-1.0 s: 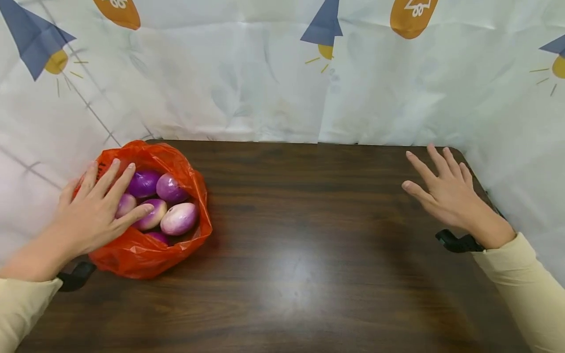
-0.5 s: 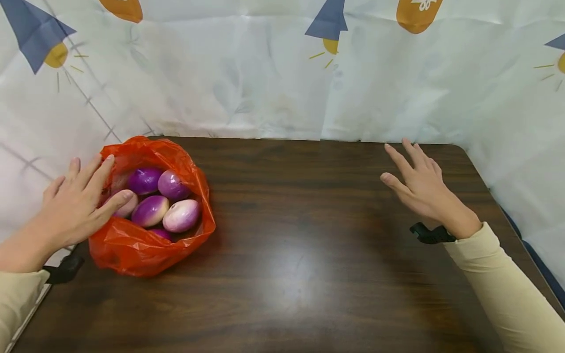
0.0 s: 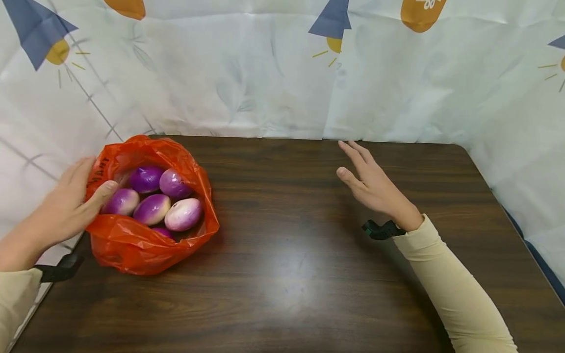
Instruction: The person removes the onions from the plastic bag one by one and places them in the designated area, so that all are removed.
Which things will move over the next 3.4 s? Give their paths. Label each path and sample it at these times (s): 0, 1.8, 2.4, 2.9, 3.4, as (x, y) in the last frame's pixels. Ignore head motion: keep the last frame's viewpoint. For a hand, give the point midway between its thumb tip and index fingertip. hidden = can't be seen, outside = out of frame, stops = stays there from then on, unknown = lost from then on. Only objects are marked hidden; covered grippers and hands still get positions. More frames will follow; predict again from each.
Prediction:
red plastic bag: (153, 206) (145, 205) (156, 203) (180, 201) (186, 203)
pale white-purple onion: (184, 214) (183, 214) (195, 215) (216, 215) (223, 214)
deep magenta onion: (163, 233) (158, 238) (171, 238) (197, 235) (205, 235)
right hand: (331, 154) (192, 208) (204, 205) (224, 198) (233, 198)

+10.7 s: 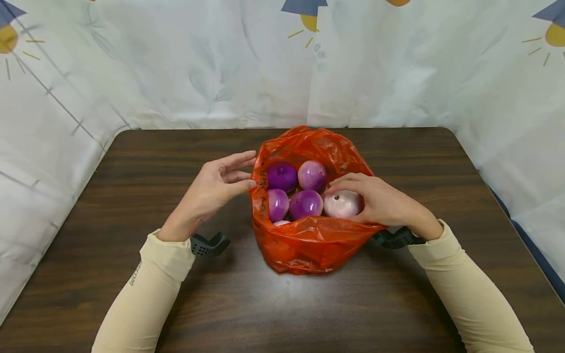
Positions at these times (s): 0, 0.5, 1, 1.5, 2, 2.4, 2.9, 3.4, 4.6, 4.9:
pale white-purple onion: (342, 204) (342, 197) (349, 187) (361, 173) (372, 164) (383, 157) (393, 149) (396, 149) (386, 168) (386, 170)
right hand: (327, 210) (328, 202) (336, 193) (350, 177) (362, 166) (374, 157) (386, 149) (390, 149) (377, 167) (377, 167)

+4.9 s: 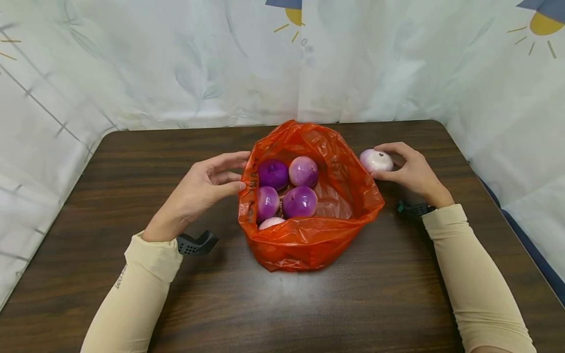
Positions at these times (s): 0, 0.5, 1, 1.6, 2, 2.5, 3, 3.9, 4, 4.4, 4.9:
left hand: (239, 170) (239, 170) (240, 172) (240, 172) (241, 172) (241, 173) (242, 173) (242, 182) stops
right hand: (368, 161) (371, 159) (374, 157) (372, 151) (355, 161) (325, 194) (305, 222) (303, 242) (304, 242) (308, 241) (309, 242)

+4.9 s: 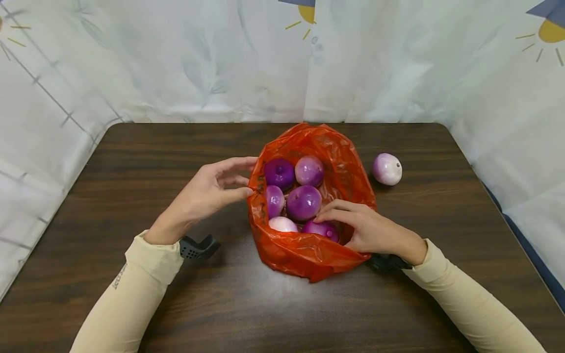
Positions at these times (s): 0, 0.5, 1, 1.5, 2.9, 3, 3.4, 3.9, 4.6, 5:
deep magenta onion: (320, 232) (320, 233) (321, 231) (323, 223) (342, 203) (345, 200) (357, 190) (371, 178) (392, 162) (408, 155)
right hand: (314, 240) (313, 240) (314, 240) (321, 229) (342, 207) (345, 204) (357, 194) (372, 180) (396, 163) (412, 156)

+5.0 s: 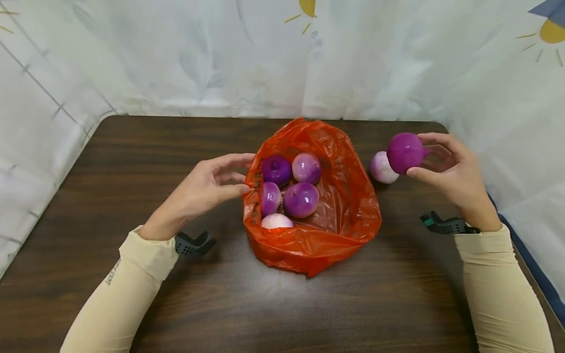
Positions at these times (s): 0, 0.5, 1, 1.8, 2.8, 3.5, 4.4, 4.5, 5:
deep magenta onion: (406, 153) (418, 149) (424, 150) (424, 158) (423, 166) (417, 166) (412, 163) stops
right hand: (410, 154) (422, 150) (426, 150) (426, 157) (424, 165) (422, 164) (431, 154) (431, 152) (408, 149)

